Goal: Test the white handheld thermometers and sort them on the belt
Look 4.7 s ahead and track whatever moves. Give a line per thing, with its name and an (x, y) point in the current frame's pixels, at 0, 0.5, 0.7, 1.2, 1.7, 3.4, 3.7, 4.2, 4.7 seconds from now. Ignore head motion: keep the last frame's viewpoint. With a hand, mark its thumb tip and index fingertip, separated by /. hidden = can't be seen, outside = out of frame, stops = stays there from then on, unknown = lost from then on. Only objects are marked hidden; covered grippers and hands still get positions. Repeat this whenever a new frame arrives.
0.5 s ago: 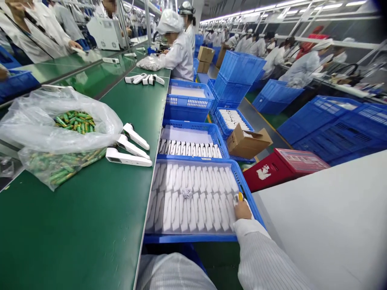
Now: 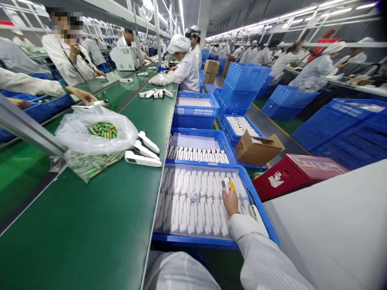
white handheld thermometer: (227, 187) (120, 197) outside hidden outside hidden hidden hidden hidden
right hand: (224, 190)/(229, 183) (111, 204)/(118, 191) unknown

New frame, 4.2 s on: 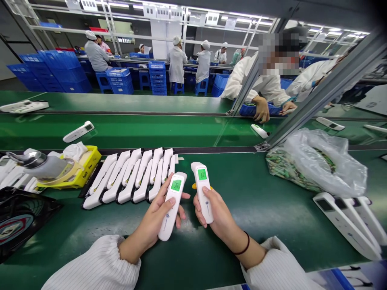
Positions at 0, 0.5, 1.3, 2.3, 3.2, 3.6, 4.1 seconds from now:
white handheld thermometer: (172, 206) (167, 196) (169, 200) (174, 202) (170, 196) (170, 197) (171, 185)
white handheld thermometer: (203, 192) (186, 192) (183, 200) (188, 200) (186, 197) stops
left hand: (176, 195)/(170, 174) (178, 201)/(153, 170) (178, 203)/(155, 173) (182, 204)/(161, 174) (167, 197)/(154, 173) (168, 199)/(156, 173) (167, 203)/(155, 176)
right hand: (202, 184)/(199, 195) (184, 207)/(180, 213) (175, 222)/(173, 222) (171, 227)/(169, 222) (187, 204)/(180, 209) (186, 210)/(176, 199) (184, 215)/(174, 198)

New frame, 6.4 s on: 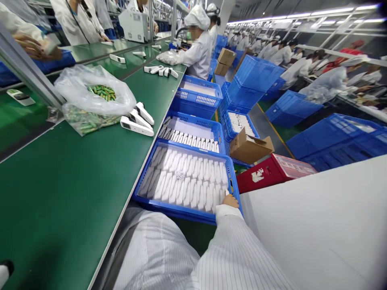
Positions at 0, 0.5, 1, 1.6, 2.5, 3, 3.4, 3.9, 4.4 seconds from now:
white handheld thermometer: (227, 194) (192, 151) (74, 157) outside outside outside outside hidden hidden
right hand: (224, 189)/(227, 188) (195, 150)/(190, 151) (60, 164)/(72, 163) outside unknown

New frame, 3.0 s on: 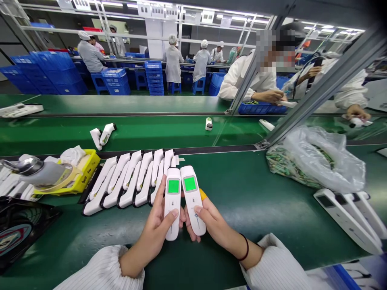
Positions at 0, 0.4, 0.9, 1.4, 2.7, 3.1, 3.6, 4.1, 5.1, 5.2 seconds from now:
white handheld thermometer: (172, 204) (168, 203) (162, 202) (159, 203) (167, 207) (166, 208) (157, 222) (150, 238) (181, 102) (143, 130)
white handheld thermometer: (193, 200) (195, 199) (178, 201) (175, 202) (186, 201) (185, 203) (180, 214) (172, 249) (184, 95) (149, 125)
white handheld thermometer: (209, 123) (209, 123) (209, 123) (209, 123) (209, 123) (209, 123) (209, 123) (209, 123) (136, 121) (135, 120)
white handheld thermometer: (267, 125) (267, 125) (267, 125) (267, 125) (267, 125) (267, 125) (267, 125) (267, 125) (267, 125) (199, 96)
right hand: (192, 205)/(186, 203) (193, 204)/(185, 200) (179, 216)/(174, 219) (175, 219)/(171, 222) (172, 229)/(171, 227) (172, 231)/(171, 227) (171, 224)/(174, 223) (184, 210)/(174, 199) (190, 127)/(190, 129) (196, 126)/(196, 126)

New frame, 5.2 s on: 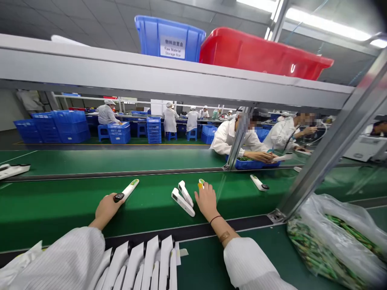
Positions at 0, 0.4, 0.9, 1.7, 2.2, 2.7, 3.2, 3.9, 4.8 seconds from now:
white handheld thermometer: (127, 191) (125, 206) hidden hidden hidden hidden hidden hidden hidden
white handheld thermometer: (202, 186) (219, 206) hidden outside outside outside outside outside outside
left hand: (124, 198)/(119, 197) (124, 184)/(126, 187) outside outside outside outside outside outside unknown
right hand: (196, 193)/(196, 192) (212, 190)/(214, 194) (230, 261)/(225, 260) outside outside outside outside outside outside

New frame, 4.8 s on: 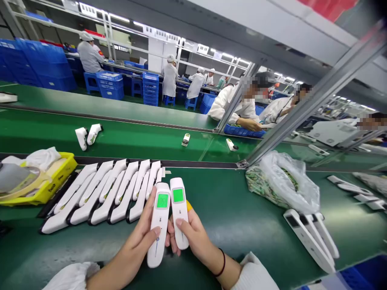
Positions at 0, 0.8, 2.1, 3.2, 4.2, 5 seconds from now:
white handheld thermometer: hidden (156, 221) hidden outside (132, 155) (131, 140)
white handheld thermometer: (180, 212) (178, 219) (168, 227) (160, 286) (151, 163) (159, 141)
white handheld thermometer: (231, 144) (231, 144) (231, 144) (231, 144) (231, 144) (172, 134)
right hand: (176, 216)/(171, 219) (159, 246)/(154, 220) (165, 250)/(156, 244) outside (141, 174)/(147, 188) (165, 140)/(169, 140)

